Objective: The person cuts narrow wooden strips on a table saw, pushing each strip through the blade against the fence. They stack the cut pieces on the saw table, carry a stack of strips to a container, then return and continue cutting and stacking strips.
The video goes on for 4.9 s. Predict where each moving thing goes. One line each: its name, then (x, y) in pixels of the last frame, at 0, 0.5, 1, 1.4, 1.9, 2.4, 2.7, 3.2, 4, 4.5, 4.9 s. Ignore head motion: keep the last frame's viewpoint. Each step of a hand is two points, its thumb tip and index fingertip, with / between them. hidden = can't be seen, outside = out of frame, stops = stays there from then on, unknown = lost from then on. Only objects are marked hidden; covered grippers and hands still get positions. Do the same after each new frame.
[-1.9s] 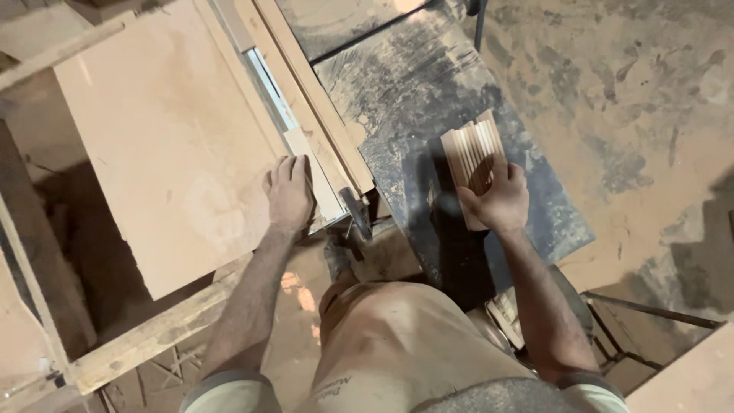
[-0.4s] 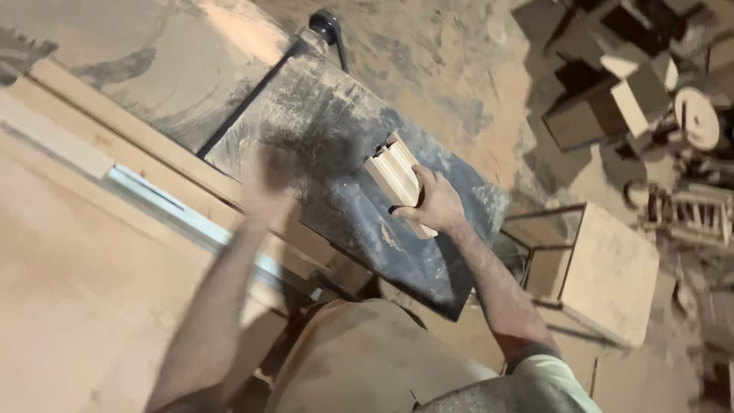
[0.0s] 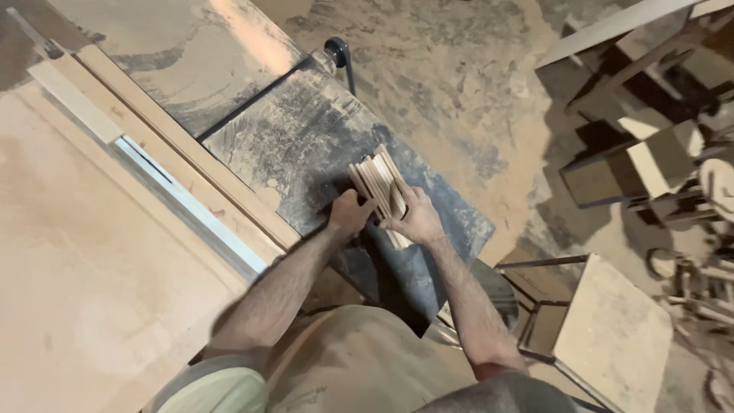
bundle of wooden strips: (384, 193) (377, 189) (385, 194) (397, 202) (389, 201) (380, 189) (376, 184) (373, 185) (392, 194) (404, 203) (386, 194)
brownish wooden strip: (365, 195) (207, 216) (233, 246) (174, 198) (72, 110) (77, 102) (77, 102) (77, 102) hidden hidden hidden
pale wooden strip: hidden hidden hidden hidden hidden (364, 189) (351, 186) (195, 238) (212, 227) (119, 143) (96, 123)
left hand: (380, 198)/(363, 202) (211, 223)/(180, 210) (235, 245)/(212, 229) (182, 200)/(160, 182) (85, 99)/(73, 92) (379, 188)/(363, 184) (361, 185)/(355, 187) (197, 238)/(190, 242) (215, 227)/(200, 214) (129, 137)/(120, 133) (209, 124)/(193, 115)
right hand: (379, 227)/(397, 176) (371, 214)/(388, 175) (380, 223)/(395, 181) (393, 234)/(408, 192) (382, 228)/(407, 189) (367, 215)/(390, 170) (367, 205)/(386, 167) (367, 204)/(383, 168) (387, 217)/(407, 181) (397, 224)/(417, 190) (381, 211)/(405, 181)

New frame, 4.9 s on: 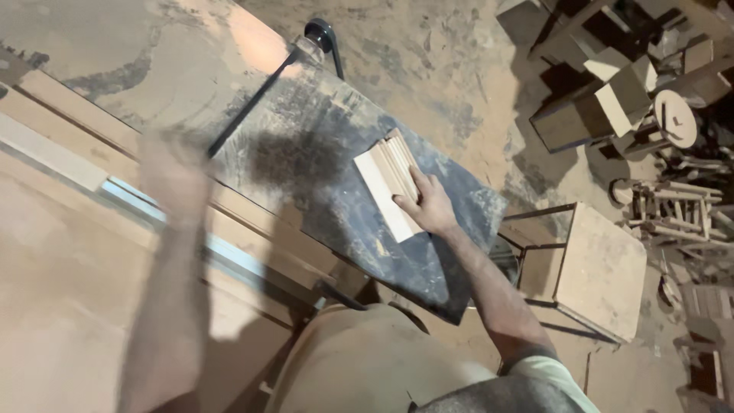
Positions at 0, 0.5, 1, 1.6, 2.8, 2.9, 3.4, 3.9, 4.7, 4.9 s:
bundle of wooden strips: (396, 181) (416, 188) (409, 186) (412, 183) (393, 204) (392, 206) (389, 203) (369, 200) (374, 192) (375, 194)
pale wooden strip: hidden (385, 197) (382, 219) (273, 281) (62, 151) (67, 163) (67, 163) (67, 163) (67, 163) hidden
pale wooden strip: hidden hidden hidden hidden hidden hidden (379, 220) (362, 224) (267, 283) (253, 282)
left hand: (197, 137)/(175, 129) (384, 197)/(355, 176) (334, 247)/(300, 212) (252, 262)/(231, 250) (99, 145)/(64, 122) (202, 170)/(180, 147) (379, 205)/(362, 203) (327, 209)/(317, 212) (247, 275)/(244, 280) (248, 275)/(244, 277)
right hand: (394, 200)/(412, 165) (417, 215)/(428, 179) (407, 208)/(418, 175) (410, 204)/(419, 170) (397, 235)/(417, 198) (395, 235)/(411, 198) (400, 264)/(404, 204) (381, 250)/(384, 205) (395, 234)/(390, 209) (400, 235)/(397, 211)

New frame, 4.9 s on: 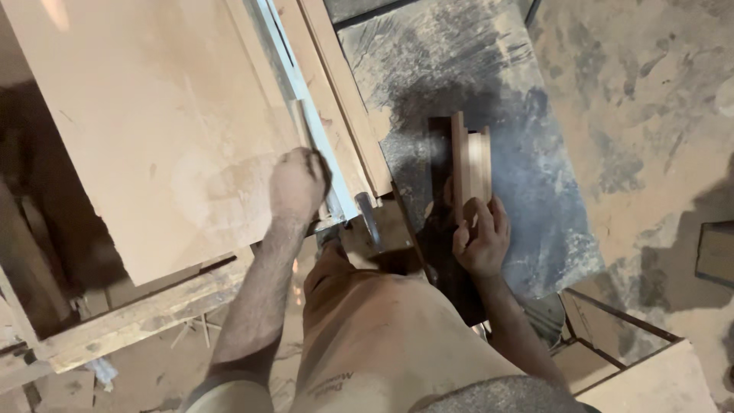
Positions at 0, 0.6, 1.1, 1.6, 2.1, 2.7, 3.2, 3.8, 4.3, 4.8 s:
bundle of wooden strips: (471, 170) (472, 181) (464, 188) (475, 175) (424, 233) (460, 200) (467, 218) (474, 192) (475, 173) (457, 171)
pale wooden strip: (313, 158) (299, 99) outside outside outside outside outside hidden hidden hidden
brownish wooden strip: hidden hidden hidden (456, 154) (311, 127) (327, 171) (279, 51) outside outside outside
brownish wooden strip: hidden hidden hidden hidden hidden hidden hidden hidden (453, 169) (290, 135)
left hand: (315, 157)/(312, 158) (307, 113)/(297, 88) outside (476, 149)/(448, 132) (301, 109)/(271, 77) (328, 151)/(313, 130) (292, 59)/(276, 37) outside (464, 150)/(452, 135) (304, 148)/(322, 127)
right hand: (465, 223)/(479, 200) (471, 230)/(485, 211) (469, 231)/(483, 216) (457, 215)/(483, 194) (446, 269)/(445, 254) (461, 242)/(472, 222) (469, 253)/(479, 235) (463, 234)/(486, 220) (445, 224)/(483, 195) (457, 209)/(469, 192)

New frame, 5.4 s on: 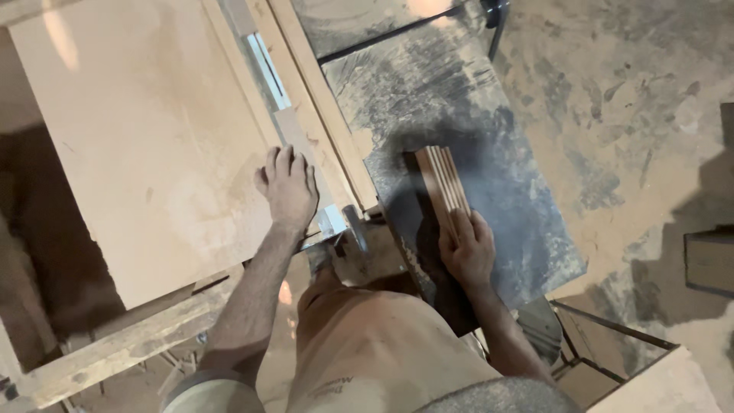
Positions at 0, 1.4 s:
brownish wooden strip: (305, 158) (236, 0)
left hand: (309, 171)/(300, 156) (437, 171)/(414, 174)

